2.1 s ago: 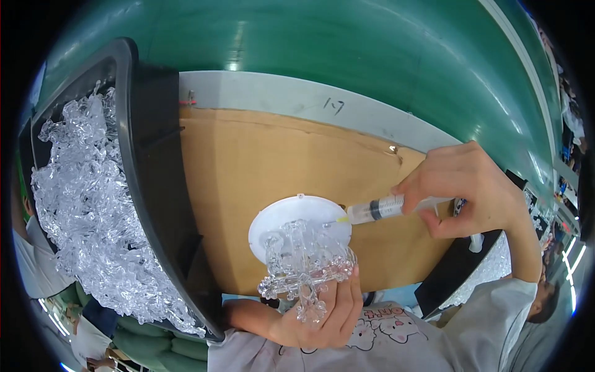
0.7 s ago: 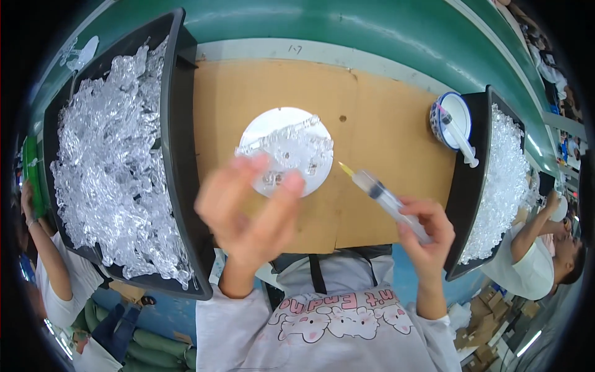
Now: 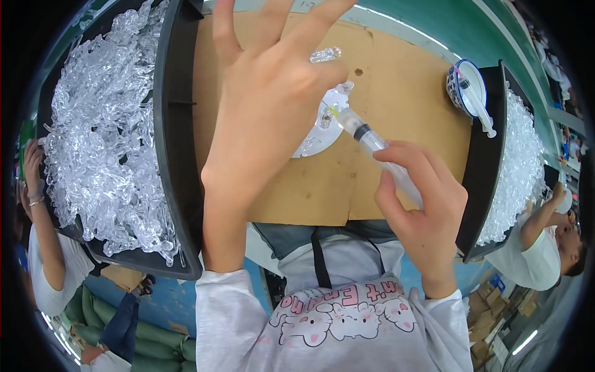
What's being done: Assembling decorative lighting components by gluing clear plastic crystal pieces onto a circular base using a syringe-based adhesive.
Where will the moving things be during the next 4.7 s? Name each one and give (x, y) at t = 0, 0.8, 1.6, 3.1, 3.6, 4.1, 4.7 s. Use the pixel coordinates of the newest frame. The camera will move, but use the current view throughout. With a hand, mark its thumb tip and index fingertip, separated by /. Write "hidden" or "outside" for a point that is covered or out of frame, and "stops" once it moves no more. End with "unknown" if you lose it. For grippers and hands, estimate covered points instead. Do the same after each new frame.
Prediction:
white round base with crystal cross: (321, 126) (332, 127) (328, 127) (296, 106) (343, 8) outside (503, 62)
syringe with yellow needle: (374, 145) (363, 128) (352, 123) hidden (419, 128) stops
left hand: (317, 76)/(320, 40) (335, 70)/(337, 50) (338, 73)/(336, 69) (281, 81)/(271, 70) outside outside outside
right hand: (392, 174)/(389, 156) (380, 159)/(376, 146) (371, 158)/(365, 152) (333, 97)/(344, 80) (428, 35)/outside (521, 170)/(533, 149) (523, 178)/(532, 159)

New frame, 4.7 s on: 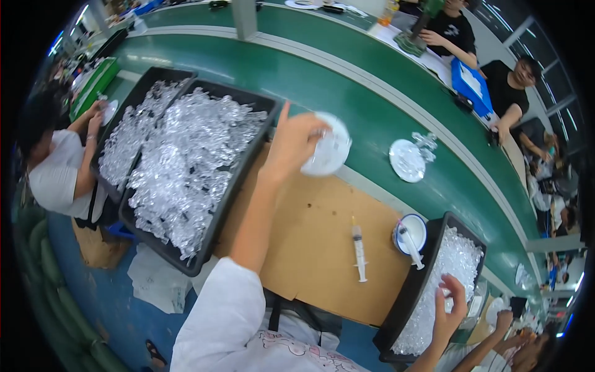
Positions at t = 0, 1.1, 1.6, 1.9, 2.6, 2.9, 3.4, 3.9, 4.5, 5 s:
white round base with crystal cross: (325, 144) (270, 221) (270, 221) (270, 221) (270, 221) (270, 221) (271, 219) (275, 219) (273, 219) (279, 219)
white plastic bag: hidden (220, 293) (233, 291) (194, 265) (190, 292) stops
clear crystal figurine: hidden (395, 76) (450, 121) (448, 130) (371, 244) (351, 237) (326, 206) (314, 203) (312, 206) (292, 214)
left hand: (317, 137)/(323, 131) (221, 321)/(215, 324) (261, 323)/(262, 326) (172, 273)/(175, 276) (219, 304)/(215, 299) (290, 286)/(292, 268) (272, 235)/(252, 208) (281, 242)/(261, 205) stops
right hand: (437, 291)/(447, 276) (396, 100)/(388, 82) (448, 149)/(438, 134) (443, 160)/(435, 145) (371, 244)/(372, 239) (352, 235)/(353, 231) (314, 212)/(321, 203) (303, 215)/(309, 206) (302, 220)/(311, 209) (309, 226)/(314, 210)

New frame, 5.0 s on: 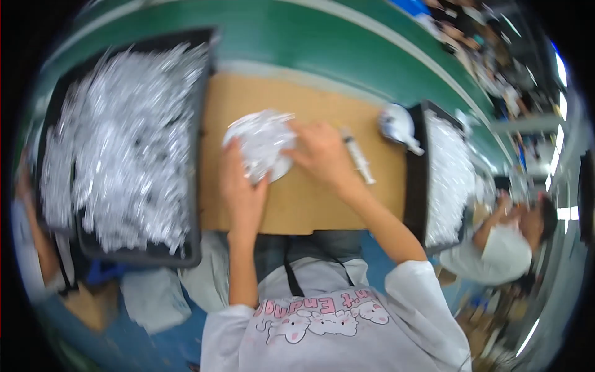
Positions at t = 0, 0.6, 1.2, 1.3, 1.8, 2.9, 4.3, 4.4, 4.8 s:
white round base with crystal cross: (260, 147) (268, 156) (268, 155) (268, 155) (268, 155) (265, 152) (270, 154) stops
syringe with yellow needle: (358, 158) (358, 158) (358, 158) (358, 158) (358, 158) (358, 158) (351, 158) (346, 166) (327, 173)
clear crystal figurine: (274, 135) (279, 143) stops
small clear crystal piece: hidden (439, 141) (345, 195) (321, 193) (304, 178) (290, 162) stops
left hand: (267, 172)/(236, 141) (255, 190)/(231, 160) (335, 214)/(332, 187) (315, 205)/(316, 188) (296, 201)/(292, 185) (283, 174)/(280, 173) (284, 187)/(280, 171) (285, 183)/(282, 163) (278, 156)/(286, 137)
right hand: (297, 142)/(298, 123) (432, 144)/(435, 138) (358, 194)/(348, 180) (328, 196)/(318, 178) (311, 178)/(311, 167) (290, 157)/(301, 154) (353, 184)/(353, 171) (352, 192)/(351, 183) (339, 194)/(337, 190)

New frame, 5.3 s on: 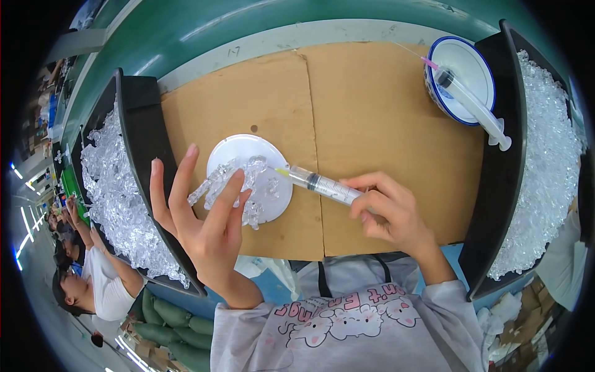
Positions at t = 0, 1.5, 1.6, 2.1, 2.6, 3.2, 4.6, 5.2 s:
syringe with yellow needle: (332, 190) (331, 189) (332, 189) (341, 193) (342, 208) (339, 209) (339, 204) (342, 216)
left hand: (242, 192)/(238, 174) (245, 192)/(242, 176) (246, 191)/(242, 175) (242, 204)/(236, 193) (267, 206)/(270, 197) stops
right hand: (365, 213)/(359, 211) (363, 214)/(359, 212) (364, 214)/(359, 212) (373, 219)/(370, 218) (373, 230)/(371, 230) (367, 230)/(367, 232) (371, 228)/(368, 229) (374, 238)/(371, 237)

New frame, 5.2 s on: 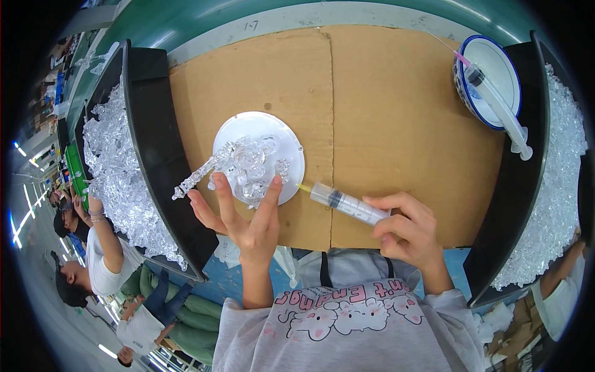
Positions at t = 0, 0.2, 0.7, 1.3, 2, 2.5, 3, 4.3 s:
white round base with crystal cross: (258, 159) (258, 159) (252, 160) (246, 149) outside hidden hidden hidden
white round base with crystal cross: (108, 56) (108, 56) (108, 56) (108, 56) (108, 56) outside (197, 142) (212, 190)
syringe with yellow needle: (353, 207) (377, 192) (390, 185) (395, 179) (401, 164) (432, 141) (438, 142) (438, 142)
clear crystal figurine: (261, 148) (261, 148) (235, 152) (225, 144) outside hidden hidden hidden
small clear crystal piece: (282, 168) (282, 168) (269, 172) (269, 159) hidden hidden hidden hidden
left hand: (273, 188)/(278, 181) (268, 207)/(234, 203) (193, 172)/(183, 164) (185, 167)/(177, 158) outside outside (179, 86)/(186, 70) (321, 254)/(278, 220)
right hand: (383, 233)/(381, 232) (397, 224)/(395, 225) (410, 216)/(407, 217) (416, 212)/(412, 211) (421, 197)/(417, 193) (435, 179)/(440, 159) (453, 204)/(472, 181) (287, 263)/(283, 208)

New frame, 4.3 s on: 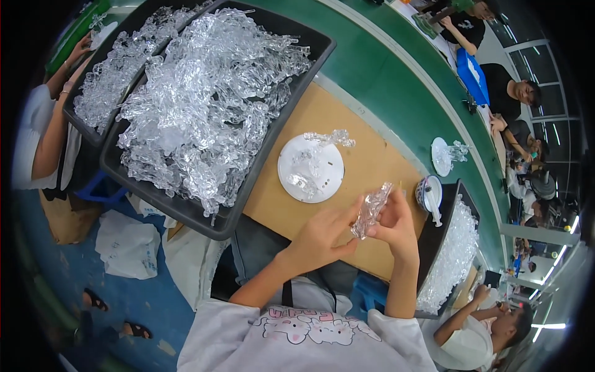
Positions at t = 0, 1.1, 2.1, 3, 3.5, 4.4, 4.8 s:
clear crystal figurine: (372, 210) (355, 160) (350, 161) (348, 162) (349, 165) (347, 154) (357, 157)
left hand: (356, 241)/(362, 204) (300, 198)/(305, 185) stops
right hand: (364, 227)/(372, 198) (345, 164)/(351, 154) (343, 166)/(349, 155) (341, 165)/(348, 157) (341, 170)/(349, 157) (339, 163)/(344, 153) (352, 156)/(350, 155)

